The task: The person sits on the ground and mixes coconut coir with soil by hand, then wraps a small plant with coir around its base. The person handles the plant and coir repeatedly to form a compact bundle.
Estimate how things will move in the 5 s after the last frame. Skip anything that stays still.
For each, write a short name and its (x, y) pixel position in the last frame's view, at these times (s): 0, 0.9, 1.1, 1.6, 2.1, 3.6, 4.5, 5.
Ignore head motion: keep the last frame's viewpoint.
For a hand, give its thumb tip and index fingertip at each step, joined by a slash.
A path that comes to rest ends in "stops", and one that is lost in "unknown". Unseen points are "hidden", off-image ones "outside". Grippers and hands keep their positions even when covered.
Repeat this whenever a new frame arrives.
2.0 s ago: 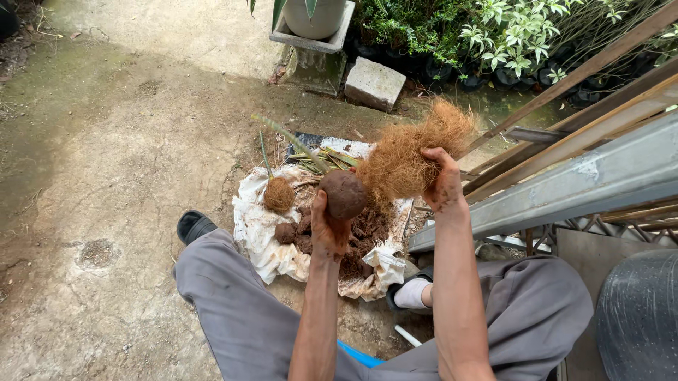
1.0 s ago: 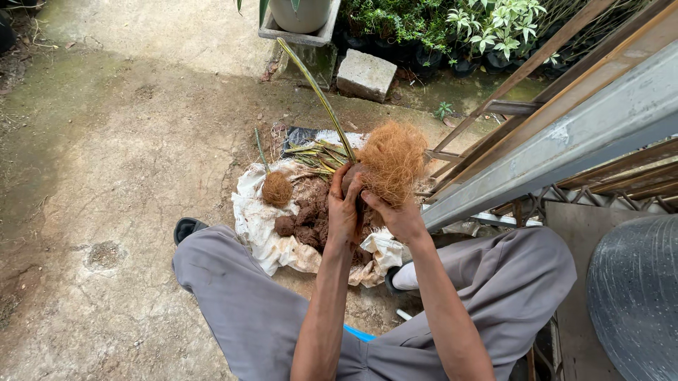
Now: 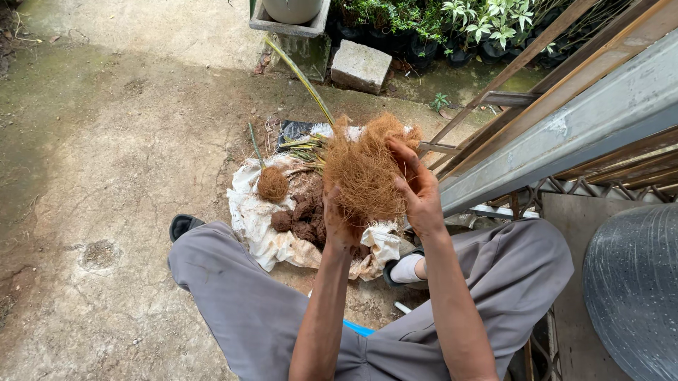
snake plant leaf in a soil ball: (355, 182) (369, 180) (374, 172) (381, 178) (387, 181) (394, 183) (380, 183) (374, 188)
handful of brown coconut coir: (363, 176) (377, 172) (381, 159) (380, 168) (387, 172) (392, 179) (382, 187) (374, 190)
left hand: (343, 194)/(357, 178) (329, 203)/(342, 165) (382, 187)/(360, 164) (357, 192)/(338, 168) (380, 185)/(370, 173) (361, 178)/(362, 178) (368, 199)/(352, 165) (353, 193)/(373, 186)
right hand: (391, 180)/(393, 144) (393, 182)/(409, 161) (400, 184)/(400, 160) (411, 175)/(394, 160) (402, 185)/(408, 156) (418, 184)/(398, 164) (437, 192)/(417, 149) (385, 203)/(390, 160)

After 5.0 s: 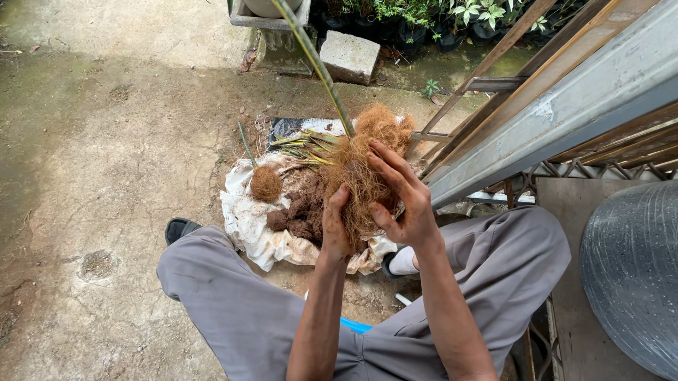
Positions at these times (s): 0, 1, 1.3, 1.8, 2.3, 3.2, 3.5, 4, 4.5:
snake plant leaf in a soil ball: (360, 183) (360, 195) (363, 197) (362, 197) (356, 199) (341, 195) stops
handful of brown coconut coir: (360, 185) (363, 196) (367, 197) (363, 199) (356, 201) (341, 197) stops
left hand: (340, 190)/(362, 180) (338, 207)/(355, 196) (336, 211)/(345, 201) (348, 203)/(368, 196) (351, 191)/(363, 177) (311, 188)/(337, 176) (304, 189)/(329, 172) (303, 187)/(329, 171) (305, 189)/(334, 174)
right hand: (371, 199)/(373, 155) (403, 179)/(405, 146) (395, 191)/(404, 156) (385, 200)/(385, 191) (374, 210)/(370, 182) (371, 200)/(374, 172) (368, 188)/(369, 159) (383, 179)/(383, 169) (386, 202)/(385, 185)

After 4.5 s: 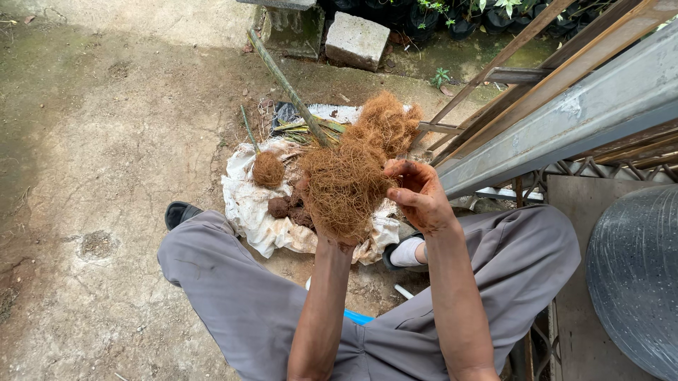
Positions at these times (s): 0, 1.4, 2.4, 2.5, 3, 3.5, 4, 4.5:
snake plant leaf in a soil ball: (342, 186) (342, 169) (397, 151) (402, 146) (403, 149) (400, 150) (395, 154) (405, 152)
handful of brown coconut coir: (344, 187) (344, 170) (393, 145) (398, 139) (399, 142) (396, 144) (393, 149) (402, 146)
left hand: (311, 179)/(340, 164) (295, 182)/(328, 158) (367, 178)/(327, 143) (406, 198)/(348, 154) (390, 182)/(387, 169) (349, 170)/(343, 155) (363, 164)/(368, 162) (380, 176)/(367, 158)
right hand: (395, 195)/(394, 177) (371, 199)/(388, 146) (400, 170)/(398, 143) (411, 168)/(401, 147) (413, 173)/(397, 158) (407, 160)/(403, 147) (408, 159)/(403, 142) (409, 158)/(410, 142)

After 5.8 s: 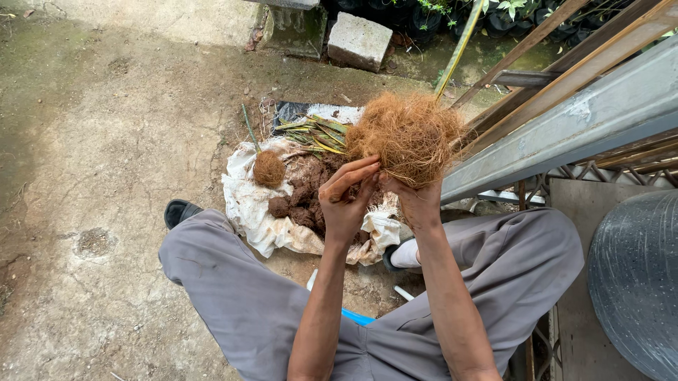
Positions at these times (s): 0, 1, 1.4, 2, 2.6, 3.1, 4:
snake plant leaf in a soil ball: (413, 151) (360, 164) (366, 166) (370, 167) (367, 173) (376, 176) (391, 192)
handful of brown coconut coir: (411, 144) (364, 159) (372, 162) (372, 162) (369, 171) (377, 175) (387, 191)
left hand: (379, 176)/(378, 166) (366, 187)/(351, 150) (374, 189)/(364, 151) (377, 193)/(356, 150) (347, 170)/(344, 168) (368, 177)/(363, 158) (355, 192)/(369, 182)
right hand: (385, 178)/(400, 151) (409, 172)/(435, 133) (417, 161)/(418, 154) (387, 176)/(400, 163) (400, 171)/(408, 160) (400, 187)/(411, 163) (435, 168)/(413, 130)

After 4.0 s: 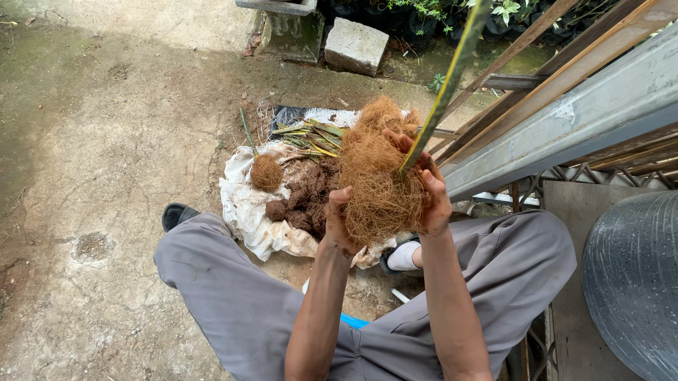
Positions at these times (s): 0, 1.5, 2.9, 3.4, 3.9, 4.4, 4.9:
snake plant leaf in a soil ball: (385, 196) (372, 168) (367, 182) (379, 175) (406, 165) (401, 166) (380, 170)
handful of brown coconut coir: (381, 195) (372, 165) (367, 182) (379, 175) (406, 163) (401, 165) (379, 170)
left hand: (350, 196)/(365, 186) (369, 180)/(346, 152) (353, 179)/(340, 155) (343, 175)/(346, 159) (403, 199)/(391, 185) (375, 183)/(374, 162) (358, 205)/(336, 165)
right hand: (426, 172)/(405, 134) (383, 184)/(384, 146) (372, 182)/(370, 157) (395, 171)/(385, 149) (438, 152)/(411, 140) (428, 154)/(404, 140) (393, 163)/(390, 141)

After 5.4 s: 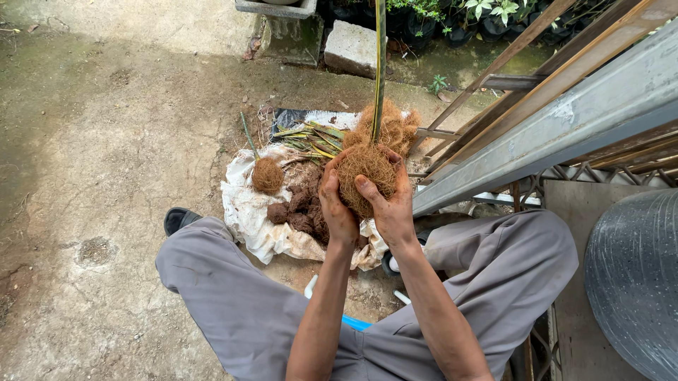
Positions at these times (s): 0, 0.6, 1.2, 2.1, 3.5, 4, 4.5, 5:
snake plant leaf in a soil ball: (367, 178) (351, 182) (358, 189) (350, 188) (332, 186) (338, 185) (340, 188) (346, 185)
handful of brown coconut coir: (367, 178) (351, 182) (361, 191) (350, 189) (333, 187) (341, 185) (340, 188) (346, 185)
left hand: (333, 173)/(350, 152) (324, 190)/(339, 160) (352, 179)/(348, 162) (339, 173)/(351, 164) (291, 189)/(318, 165) (302, 184)/(330, 164) (303, 186)/(332, 166) (331, 182)/(347, 176)
right hand: (360, 179)/(375, 149) (344, 195)/(376, 146) (393, 164)/(392, 165) (351, 183)/(357, 154) (341, 237)/(371, 163) (372, 180)/(382, 177) (369, 177)/(361, 164) (363, 184)/(366, 160)

